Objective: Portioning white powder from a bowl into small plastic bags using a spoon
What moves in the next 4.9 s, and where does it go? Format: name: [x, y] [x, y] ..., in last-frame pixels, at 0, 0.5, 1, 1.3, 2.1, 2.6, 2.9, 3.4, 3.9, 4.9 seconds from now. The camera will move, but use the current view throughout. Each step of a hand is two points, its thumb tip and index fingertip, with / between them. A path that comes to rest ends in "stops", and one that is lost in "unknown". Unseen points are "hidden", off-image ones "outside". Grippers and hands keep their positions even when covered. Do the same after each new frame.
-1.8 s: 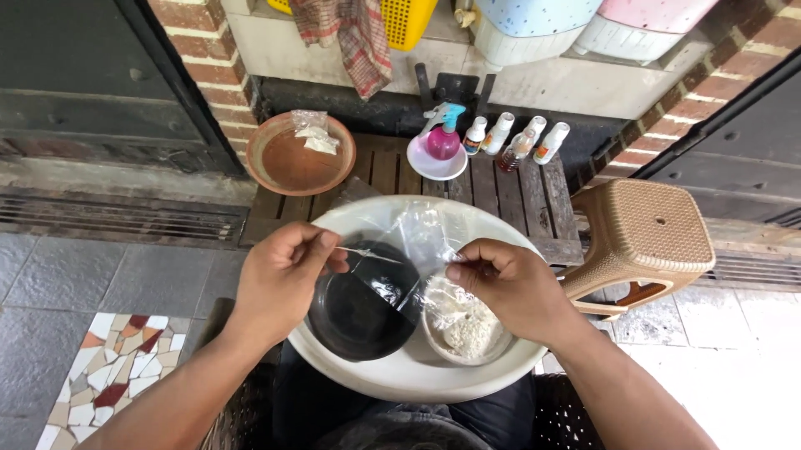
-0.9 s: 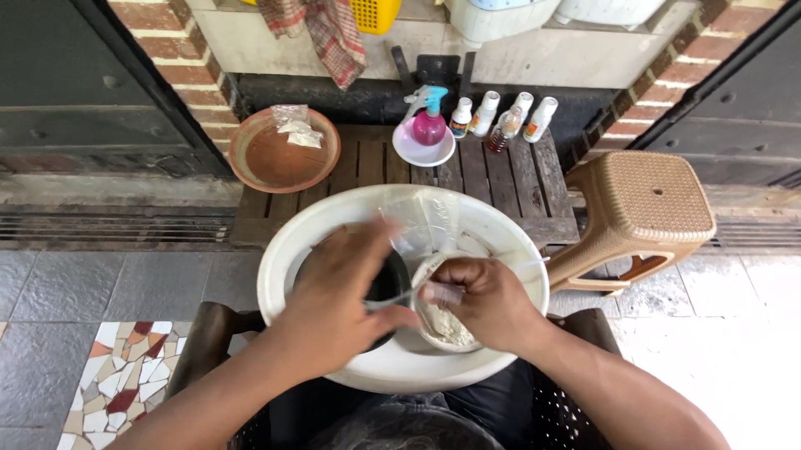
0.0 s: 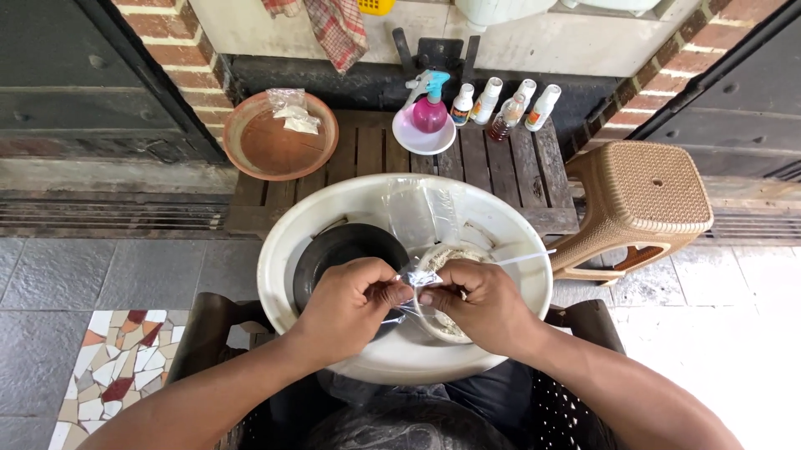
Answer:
small clear plastic bag: [411, 290] [417, 302] [417, 303] [417, 318] [418, 302] [411, 244] [400, 271] [398, 292] [408, 305] [402, 297]
left hand: [409, 287]/[402, 295] [414, 300]/[407, 307] [409, 302]/[416, 301] [415, 301]/[393, 322] [412, 295]/[406, 309] [402, 219]/[409, 232] [395, 258]/[397, 260] [396, 279]/[395, 288] [400, 277]/[398, 283] [396, 276]/[398, 272]
right hand: [421, 294]/[431, 298] [428, 296]/[439, 305] [428, 293]/[436, 302] [423, 298]/[422, 302] [422, 292]/[432, 303] [425, 218]/[433, 231] [415, 246]/[411, 235] [407, 268]/[404, 264] [414, 270]/[410, 271] [415, 256]/[439, 292]

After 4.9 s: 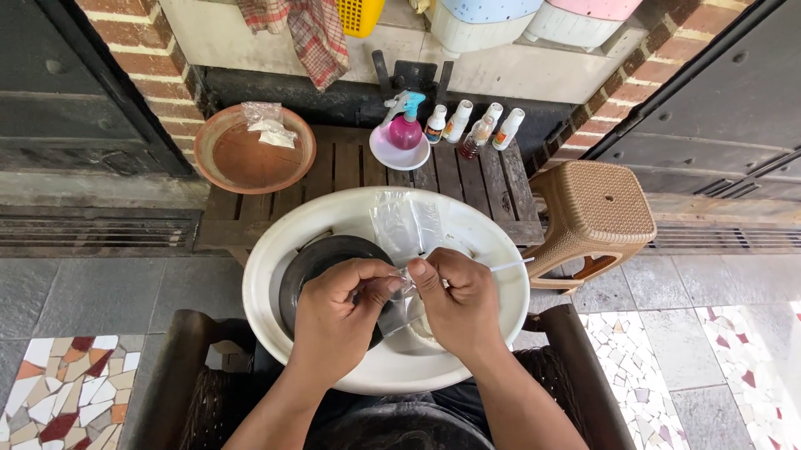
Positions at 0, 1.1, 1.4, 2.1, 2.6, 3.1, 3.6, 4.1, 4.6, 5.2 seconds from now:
small clear plastic bag: [400, 302] [406, 304] [394, 291] [387, 295] [393, 296] [394, 299] [384, 287] [396, 295] [402, 288] [417, 306]
left hand: [394, 282]/[396, 278] [400, 286]/[390, 290] [395, 284]/[391, 259] [377, 274]/[388, 294] [374, 279]/[390, 276] [379, 273]/[386, 274] [375, 298]/[379, 303] [387, 298]/[386, 301] [383, 285]/[385, 289] [409, 306]/[395, 316]
right hand: [414, 261]/[436, 296] [409, 276]/[411, 259] [423, 266]/[419, 266] [402, 277]/[405, 259] [411, 272]/[414, 277] [416, 263]/[420, 279] [387, 295]/[399, 301] [403, 292]/[404, 306] [400, 289]/[401, 280] [426, 263]/[429, 271]

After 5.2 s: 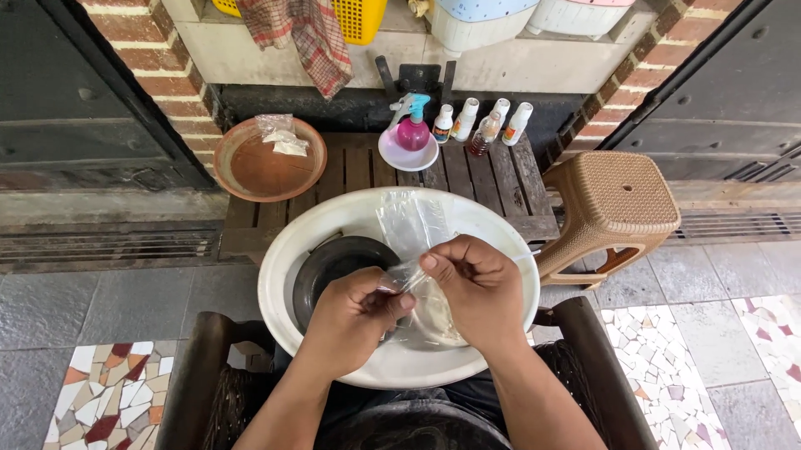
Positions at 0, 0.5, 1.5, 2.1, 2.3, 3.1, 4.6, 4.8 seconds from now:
small clear plastic bag: [419, 300] [403, 283] [404, 305] [409, 273] [424, 269] [410, 284] [400, 305] [395, 309]
left hand: [413, 300]/[399, 310] [420, 311]/[407, 307] [391, 280]/[391, 276] [406, 313]/[406, 298] [402, 308]/[403, 294] [378, 282]/[373, 282] [390, 283]/[392, 295] [389, 281]/[396, 280]
right hand: [426, 257]/[429, 265] [421, 260]/[422, 260] [420, 267]/[413, 263] [434, 236]/[428, 242] [461, 197]/[451, 210] [455, 227]/[457, 262] [397, 295]/[398, 278] [414, 273]/[413, 278]

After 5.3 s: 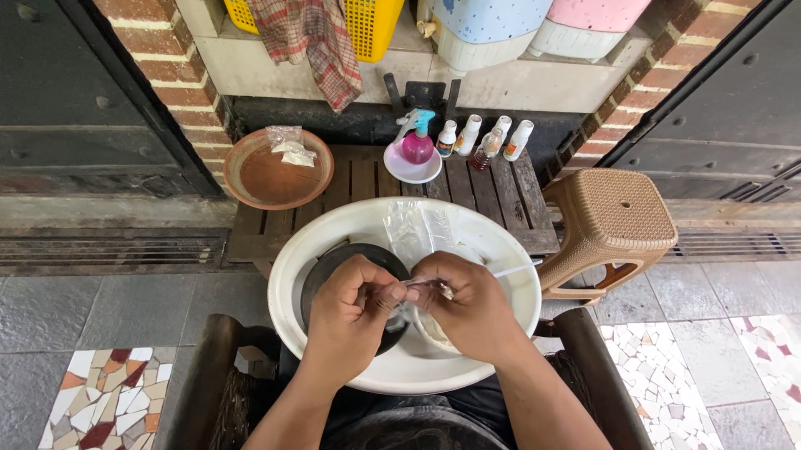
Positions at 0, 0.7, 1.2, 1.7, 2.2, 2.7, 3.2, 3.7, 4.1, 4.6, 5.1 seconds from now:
small clear plastic bag: [411, 300] [407, 277] [415, 295] [426, 305] [422, 322] [419, 332] [410, 333] [406, 343] [390, 357] [403, 310] [397, 271]
left hand: [400, 286]/[391, 291] [397, 282]/[387, 286] [400, 291]/[416, 285] [419, 303]/[399, 286] [407, 290]/[399, 299] [411, 294]/[401, 303] [426, 316]/[375, 316] [376, 305]/[384, 307] [371, 286]/[372, 302] [396, 303]/[400, 293] [411, 311]/[412, 318]
right hand: [403, 292]/[413, 292] [410, 293]/[410, 285] [426, 278]/[424, 276] [435, 296]/[417, 302] [412, 289]/[421, 285] [429, 274]/[451, 307] [425, 292]/[417, 295] [435, 284]/[425, 292] [413, 326]/[414, 323] [423, 341]/[417, 330] [429, 314]/[413, 306]

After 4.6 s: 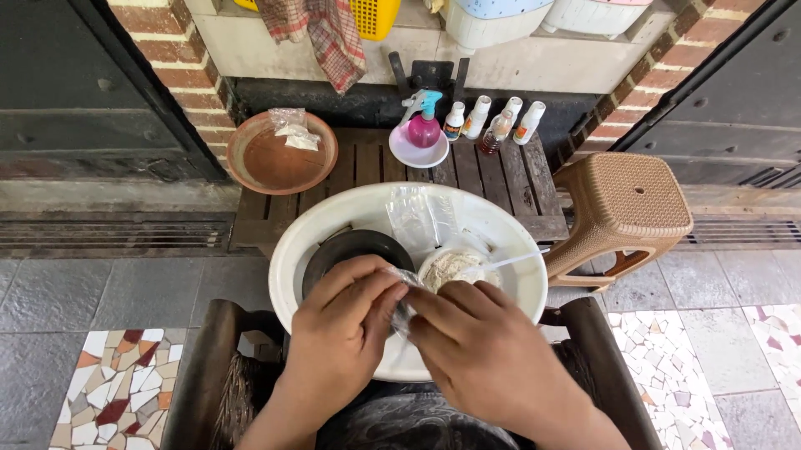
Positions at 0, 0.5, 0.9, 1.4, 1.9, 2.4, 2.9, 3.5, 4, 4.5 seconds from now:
small clear plastic bag: [402, 300] [397, 259] [413, 250] [386, 270] [395, 277] [403, 240] [401, 245] [407, 275] [392, 262] [390, 254]
left hand: [394, 293]/[399, 282] [410, 301]/[411, 308] [403, 288]/[407, 279] [367, 265]/[358, 282] [384, 280]/[374, 286] [400, 281]/[390, 308] [418, 303]/[411, 309] [357, 252]/[365, 257] [344, 238]/[353, 262] [392, 275]/[378, 258]
right hand: [422, 331]/[416, 320] [431, 302]/[414, 294] [436, 282]/[412, 262] [404, 303]/[400, 299] [423, 308]/[419, 318] [421, 278]/[403, 238] [432, 276]/[418, 281] [437, 280]/[359, 271] [410, 300]/[399, 300] [407, 280]/[402, 288]

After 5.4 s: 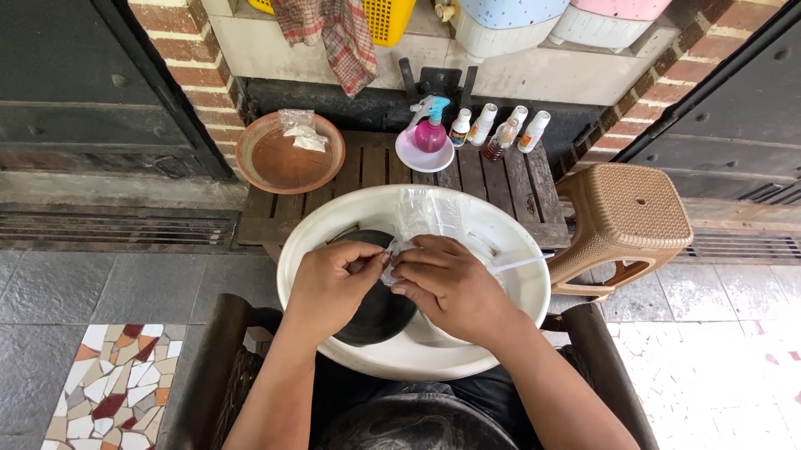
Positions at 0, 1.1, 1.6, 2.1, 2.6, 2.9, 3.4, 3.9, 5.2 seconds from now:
small clear plastic bag: [398, 256] [391, 255] [401, 250] [412, 245] [418, 249] [436, 235] [404, 270] [384, 271] [385, 276]
white plastic spoon: [511, 266] [511, 266] [511, 266] [511, 266] [511, 266] [494, 269] [493, 279] [486, 265] [480, 263]
left hand: [384, 260]/[389, 259] [386, 268]/[388, 258] [385, 257]/[383, 256] [396, 257]/[387, 262] [398, 252]/[390, 264] [412, 231]/[404, 237] [385, 279]/[389, 276] [386, 289]/[374, 294] [391, 296]/[391, 270]
right hand: [394, 283]/[395, 277] [408, 267]/[392, 252] [418, 261]/[403, 254] [460, 277]/[448, 272] [436, 270]/[425, 267] [487, 257]/[487, 249] [497, 289]/[511, 274] [516, 258]/[518, 271] [493, 258]/[506, 264]

